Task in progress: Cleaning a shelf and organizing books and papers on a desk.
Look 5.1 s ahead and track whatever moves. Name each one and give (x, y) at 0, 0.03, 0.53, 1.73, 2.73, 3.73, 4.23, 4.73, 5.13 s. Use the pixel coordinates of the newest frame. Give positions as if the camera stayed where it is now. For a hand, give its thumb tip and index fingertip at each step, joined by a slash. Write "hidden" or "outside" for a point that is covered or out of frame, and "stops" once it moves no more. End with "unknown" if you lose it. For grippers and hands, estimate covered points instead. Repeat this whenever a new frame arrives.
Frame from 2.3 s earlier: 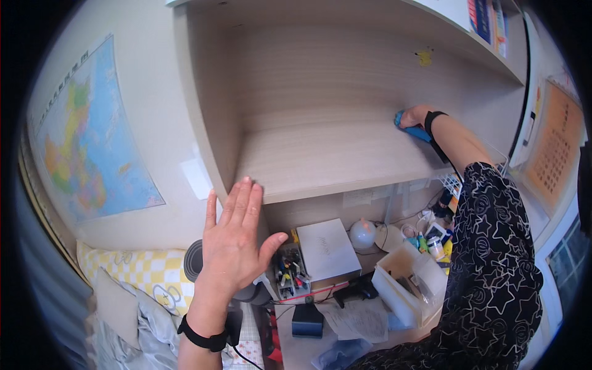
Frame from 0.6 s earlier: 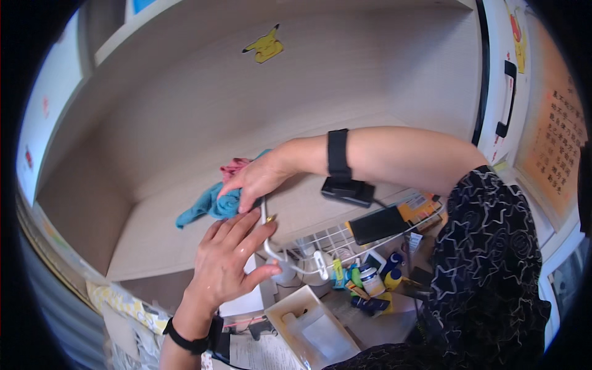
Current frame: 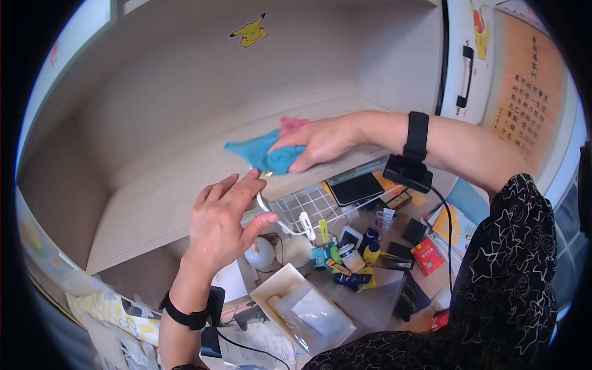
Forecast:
bundle of blue and pink cleaning cloths: (273, 151) (268, 152) (330, 113) (326, 111) (355, 100) (110, 229) (193, 119) (141, 72) (114, 93)
left hand: (279, 218)/(261, 183) (277, 217)/(258, 183) (277, 210)/(263, 176) (285, 211)/(265, 176) (284, 216)/(268, 179) (197, 327)/(180, 309) (78, 253)/(56, 251) (84, 241)/(61, 235) (83, 248)/(60, 240)
right hand: (306, 164)/(286, 146) (296, 177)/(273, 160) (329, 126)/(316, 109) (331, 122)/(322, 115) (351, 92)/(354, 98) (112, 242)/(104, 233) (181, 99)/(187, 97) (110, 105)/(113, 93) (121, 107)/(104, 110)

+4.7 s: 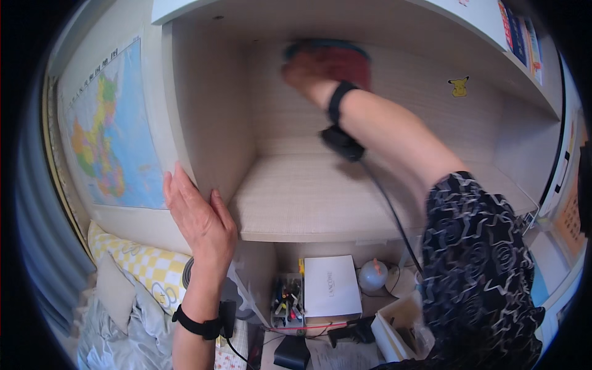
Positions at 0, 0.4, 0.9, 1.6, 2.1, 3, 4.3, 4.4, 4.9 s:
bundle of blue and pink cleaning cloths: (331, 60) (307, 60) (296, 58) (276, 173) (282, 224) (491, 336) (488, 191) (487, 179) (483, 172)
left hand: (211, 194)/(179, 165) (202, 201)/(171, 170) (209, 196)/(177, 166) (210, 213)/(176, 173) (201, 207)/(177, 161) (343, 366)/(320, 345) (458, 221)/(450, 184) (463, 223)/(458, 186) (467, 230)/(457, 204)
right hand: (281, 69)/(285, 61) (307, 79)/(284, 69) (314, 36)/(303, 34) (272, 165)/(255, 155) (272, 230)/(265, 217) (505, 330)/(495, 297) (486, 202)/(478, 186) (484, 189)/(477, 172) (478, 173)/(479, 168)

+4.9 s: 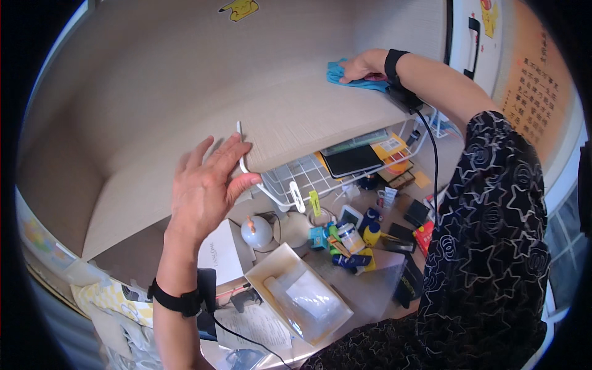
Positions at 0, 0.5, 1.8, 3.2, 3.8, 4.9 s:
bundle of blue and pink cleaning cloths: (352, 78) (394, 174) (495, 63) hidden (502, 25) hidden
left hand: (259, 180)/(242, 148) (256, 174)/(240, 143) (441, 96)/(453, 56) (442, 103)/(459, 79) (440, 99)/(460, 80) (433, 85)/(458, 52)
right hand: (340, 81)/(348, 74) (392, 192)/(381, 157) (482, 53)/(494, 47) unknown

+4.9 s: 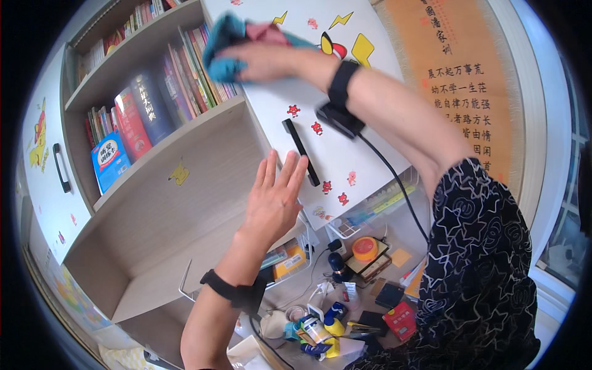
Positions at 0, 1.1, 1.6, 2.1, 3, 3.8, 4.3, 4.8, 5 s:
bundle of blue and pink cleaning cloths: (245, 44) (257, 104) (283, 167) (283, 140) (363, 192) (394, 127) (409, 119) (315, 47) (241, 72)
left hand: (297, 206)/(302, 162) (328, 231)/(320, 206) (323, 286)/(319, 261) (313, 317)/(309, 294) (295, 362)/(296, 342) (302, 348)/(301, 329) (316, 344)/(317, 324) (310, 361)/(308, 345) (313, 368)/(311, 351)
right hand: (230, 82)/(214, 67) (270, 127)/(255, 122) (279, 188)/(272, 175) (279, 172)/(279, 152) (348, 206)/(351, 182) (379, 140)/(383, 121) (392, 126)/(402, 110) (284, 64)/(280, 47) (234, 96)/(217, 91)

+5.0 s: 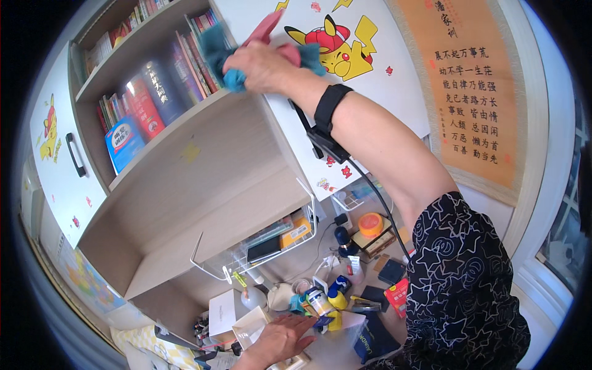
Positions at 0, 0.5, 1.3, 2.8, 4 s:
bundle of blue and pink cleaning cloths: (250, 54) (240, 284) (243, 317) outside outside
left hand: (313, 338)/(313, 320) (259, 350)/(217, 309) (250, 342)/(216, 304) outside outside
right hand: (244, 76)/(227, 72) (232, 265)/(205, 245) (238, 288)/(226, 289) outside outside

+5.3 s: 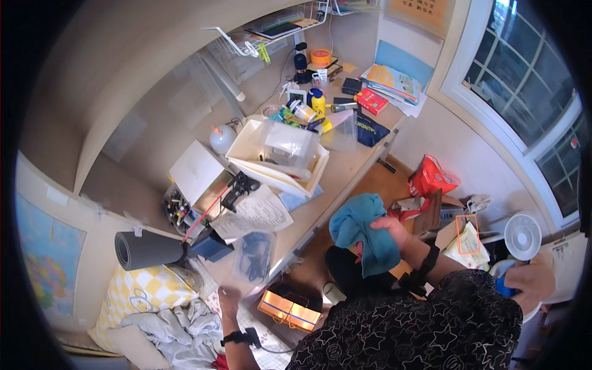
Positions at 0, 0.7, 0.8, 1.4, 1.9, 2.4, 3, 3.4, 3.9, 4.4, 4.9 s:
bundle of blue and pink cleaning cloths: (364, 233) (349, 89) (326, 56) hidden hidden hidden hidden hidden hidden hidden hidden
left hand: (236, 292)/(223, 287) (200, 273)/(180, 277) (147, 267)/(125, 275) unknown
right hand: (374, 223)/(352, 231) (365, 92)/(331, 82) (348, 50)/(309, 46) unknown

